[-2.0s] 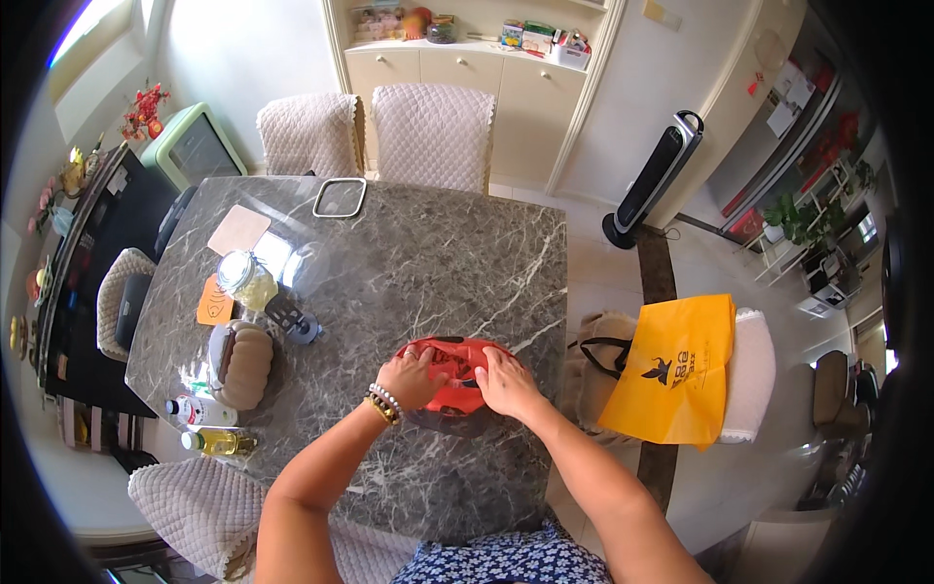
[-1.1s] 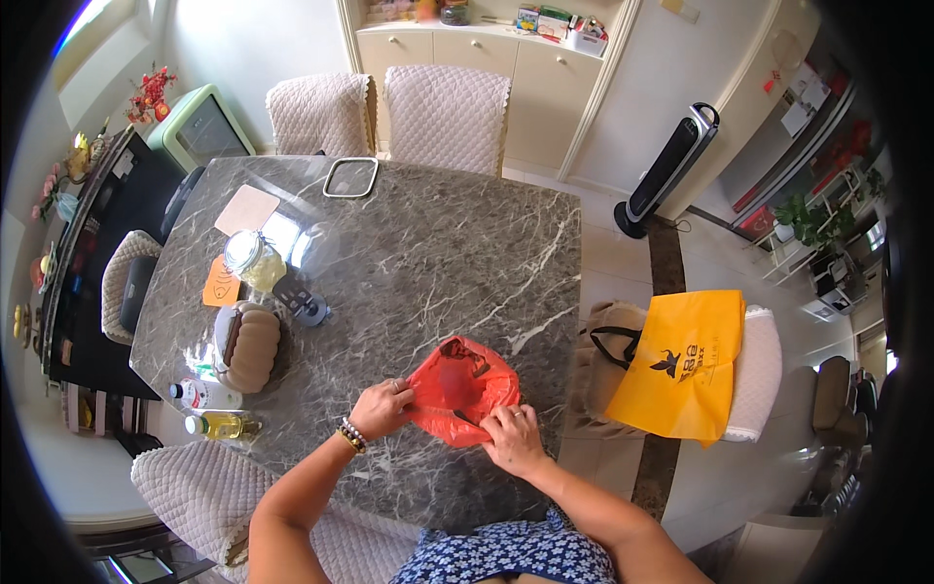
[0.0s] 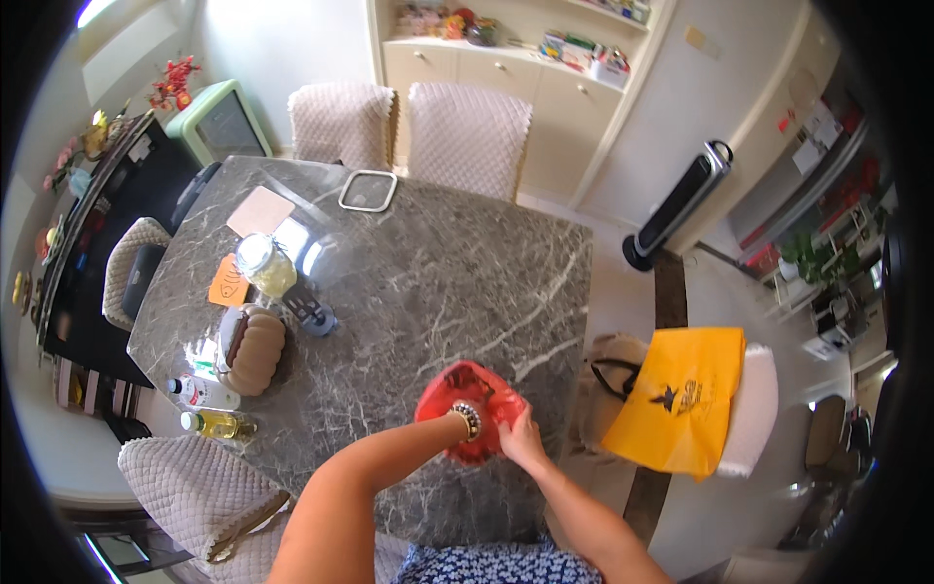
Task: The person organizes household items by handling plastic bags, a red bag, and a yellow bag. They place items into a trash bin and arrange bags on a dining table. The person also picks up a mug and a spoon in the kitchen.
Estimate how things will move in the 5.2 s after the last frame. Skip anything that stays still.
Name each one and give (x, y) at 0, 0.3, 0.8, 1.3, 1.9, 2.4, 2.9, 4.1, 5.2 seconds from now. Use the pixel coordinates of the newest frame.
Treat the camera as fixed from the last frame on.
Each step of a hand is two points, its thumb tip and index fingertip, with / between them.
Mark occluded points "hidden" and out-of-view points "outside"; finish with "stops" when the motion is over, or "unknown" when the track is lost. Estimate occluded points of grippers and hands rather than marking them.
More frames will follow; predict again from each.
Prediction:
red plastic bag: (470, 406) (484, 398) (486, 401) (475, 380) (475, 380) (475, 380) (475, 380) hidden hidden
white square bin rim: (368, 191) (368, 191) (368, 196) (466, 346) (478, 384) (486, 383) (486, 383) hidden hidden
yellow tote bag: (679, 400) (679, 400) (679, 400) (679, 400) (679, 400) (679, 400) (680, 400) (752, 512) (727, 575)
left hand: (482, 425)/(479, 418) (414, 261)/(413, 245) (383, 226)/(382, 215) (469, 425)/(479, 417) (440, 375)/(441, 344) (413, 355)/(407, 320) (560, 443)/(562, 407) (751, 411)/(755, 406) (765, 556)/(768, 549)
right hand: (504, 420)/(521, 397) (521, 401)/(535, 379) (522, 402)/(536, 382) (510, 379)/(537, 353) (508, 391)/(538, 366) (569, 407)/(590, 390) (686, 453)/(679, 457) outside outside

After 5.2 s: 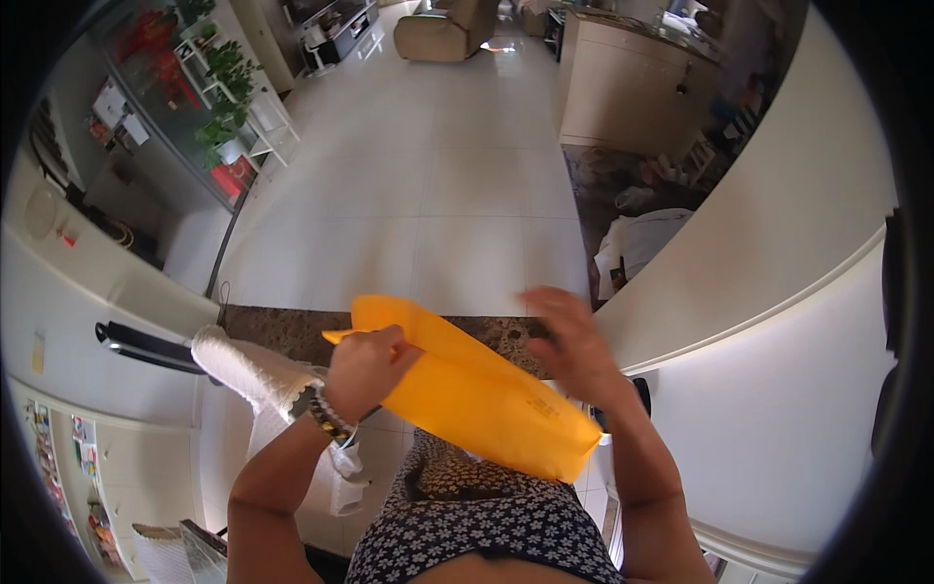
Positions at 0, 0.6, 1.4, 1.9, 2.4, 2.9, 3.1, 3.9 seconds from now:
yellow tote bag: (470, 391) (469, 159) (459, 90) (497, 84) (465, 129) (492, 103) (496, 101) (543, 74)
left hand: (415, 351)/(398, 350) (453, 194)/(437, 196) (447, 139)/(431, 131) (404, 112)/(400, 112) (348, 135)/(348, 130) (339, 164)/(328, 138) (355, 157)/(340, 140) (457, 181)/(458, 170)
right hand: (535, 344)/(529, 300) (486, 165)/(487, 160) (467, 155)/(477, 138) (573, 185)/(571, 151) (552, 212)/(549, 207) (594, 158)/(586, 136) (595, 175)/(590, 148) (596, 187)/(598, 180)

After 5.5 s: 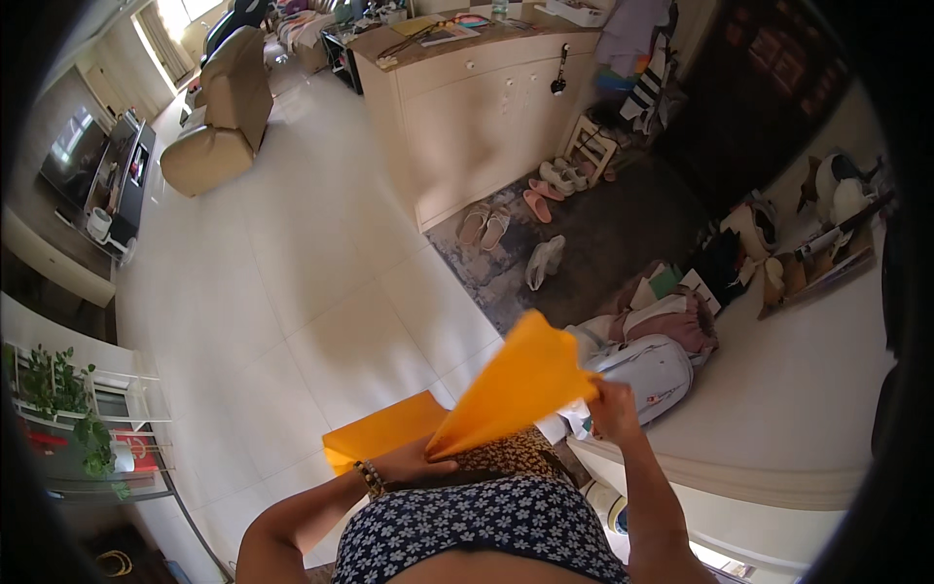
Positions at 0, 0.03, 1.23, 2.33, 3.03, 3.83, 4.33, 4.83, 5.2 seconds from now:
yellow tote bag: (489, 401) (483, 393) (465, 303) (537, 332) (550, 274) (530, 297) (722, 304) (697, 299) (690, 307)
left hand: (457, 462)/(462, 439) (461, 456)/(464, 435) (316, 370)/(330, 353) (378, 378)/(373, 359) (593, 343)/(604, 336) (492, 259)/(515, 268) (478, 153)/(487, 156) (564, 149)/(560, 156) (589, 155)/(586, 164)
right hand: (585, 401)/(584, 390) (583, 382)/(584, 373) (593, 330)/(569, 324) (627, 397)/(646, 348) (582, 272)/(582, 248) (505, 259)/(502, 266) (768, 307)/(764, 307) (736, 305)/(731, 319) (718, 308)/(717, 321)

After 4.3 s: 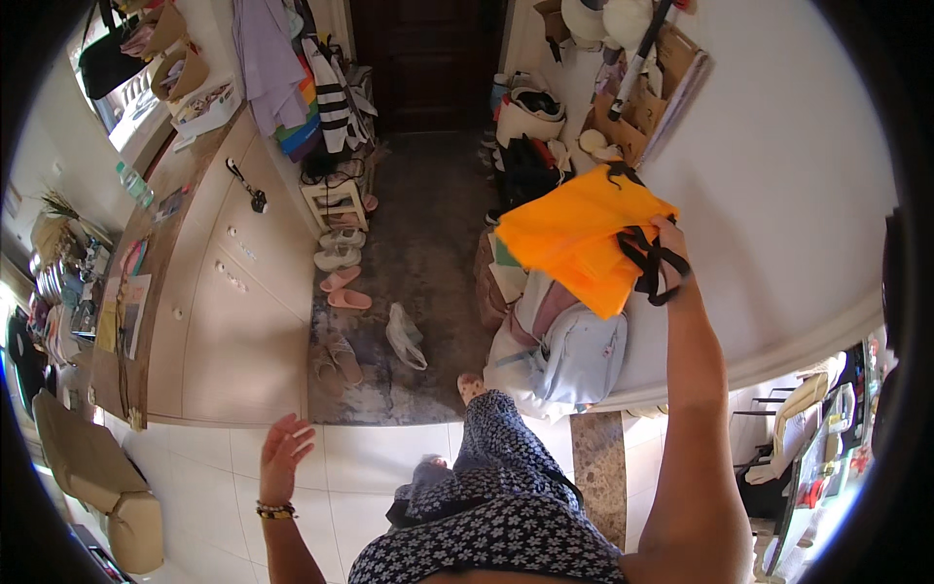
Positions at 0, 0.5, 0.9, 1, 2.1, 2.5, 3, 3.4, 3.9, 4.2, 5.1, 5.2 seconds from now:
yellow tote bag: (591, 237) (553, 227) (552, 236) (548, 238) hidden hidden hidden hidden hidden (552, 228) stops
bunch of printed packaging cards: hidden hidden hidden hidden (170, 210) (176, 221) (178, 212) (180, 213) (180, 178) (261, 155) (623, 533) (631, 537)
left hand: (287, 434)/(292, 416) (333, 313)/(335, 313) (358, 283)/(363, 286) (367, 292)/(366, 296) (182, 268)/(168, 261) (158, 256)/(155, 255) (175, 242)/(162, 237) (189, 253)/(183, 241) (150, 231)/(156, 225) (210, 193)/(221, 185) (630, 424)/(632, 434) (651, 436)/(651, 445)
right hand: (647, 216)/(641, 215) (593, 206)/(599, 219) (576, 219)/(585, 226) (570, 218)/(580, 221) (203, 207)/(198, 192) (178, 233)/(186, 196) (189, 224)/(177, 196) (203, 213)/(177, 218) (189, 177)/(189, 176) (271, 157)/(273, 159) (622, 538)/(625, 528) (632, 543)/(635, 533)

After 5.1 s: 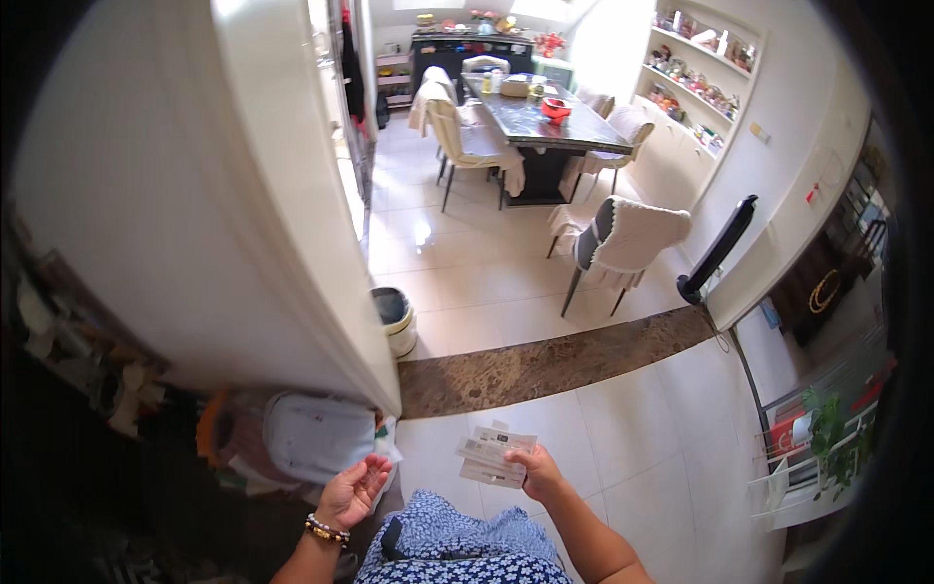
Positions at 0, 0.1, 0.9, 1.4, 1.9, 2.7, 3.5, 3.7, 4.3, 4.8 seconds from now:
bunch of printed packaging cards: (496, 456) (508, 438) (492, 242) (466, 217) (537, 224) (498, 201) (696, 260) (738, 280) (709, 294) (520, 304)
small white scrap: hidden (391, 446) (424, 289) (432, 246) hidden hidden hidden hidden hidden hidden
left hand: (359, 463)/(370, 459) (380, 431)/(392, 428) (415, 285)/(420, 283) (423, 240)/(431, 241) (386, 292)/(390, 292) (402, 288)/(402, 296) (668, 232)/(669, 238) (709, 241)/(710, 248) (705, 294)/(699, 295) (515, 309)/(513, 307)
right hand: (504, 456)/(495, 444) (516, 435)/(509, 423) (501, 241)/(495, 243) (476, 213)/(471, 217) (544, 216)/(541, 218) (507, 199)/(504, 202) (700, 272)/(698, 272) (742, 285)/(740, 286) (713, 296)/(707, 294) (620, 280)/(614, 284)

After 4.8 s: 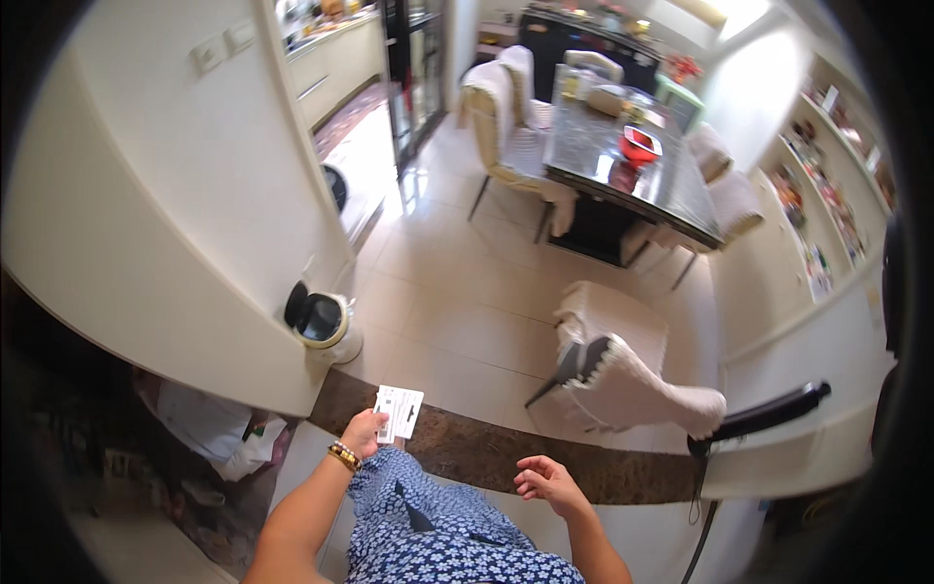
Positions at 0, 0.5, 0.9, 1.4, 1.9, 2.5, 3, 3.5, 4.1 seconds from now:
bunch of printed packaging cards: (397, 413) (330, 355) hidden hidden hidden hidden hidden hidden hidden
left hand: (389, 414)/(396, 408) (323, 356)/(326, 355) (324, 352)/(329, 361) (356, 260)/(359, 260) (354, 110)/(355, 115) (286, 138)/(288, 142) (255, 120)/(257, 122) (263, 106)/(264, 109) (194, 149)/(186, 150)
right hand: (526, 472)/(522, 465) (434, 345)/(437, 346) (451, 259)/(452, 263) (421, 138)/(423, 145) (400, 121)/(402, 125) (314, 98)/(315, 102) (295, 105)/(296, 109) (304, 113)/(305, 115) (244, 127)/(241, 132)

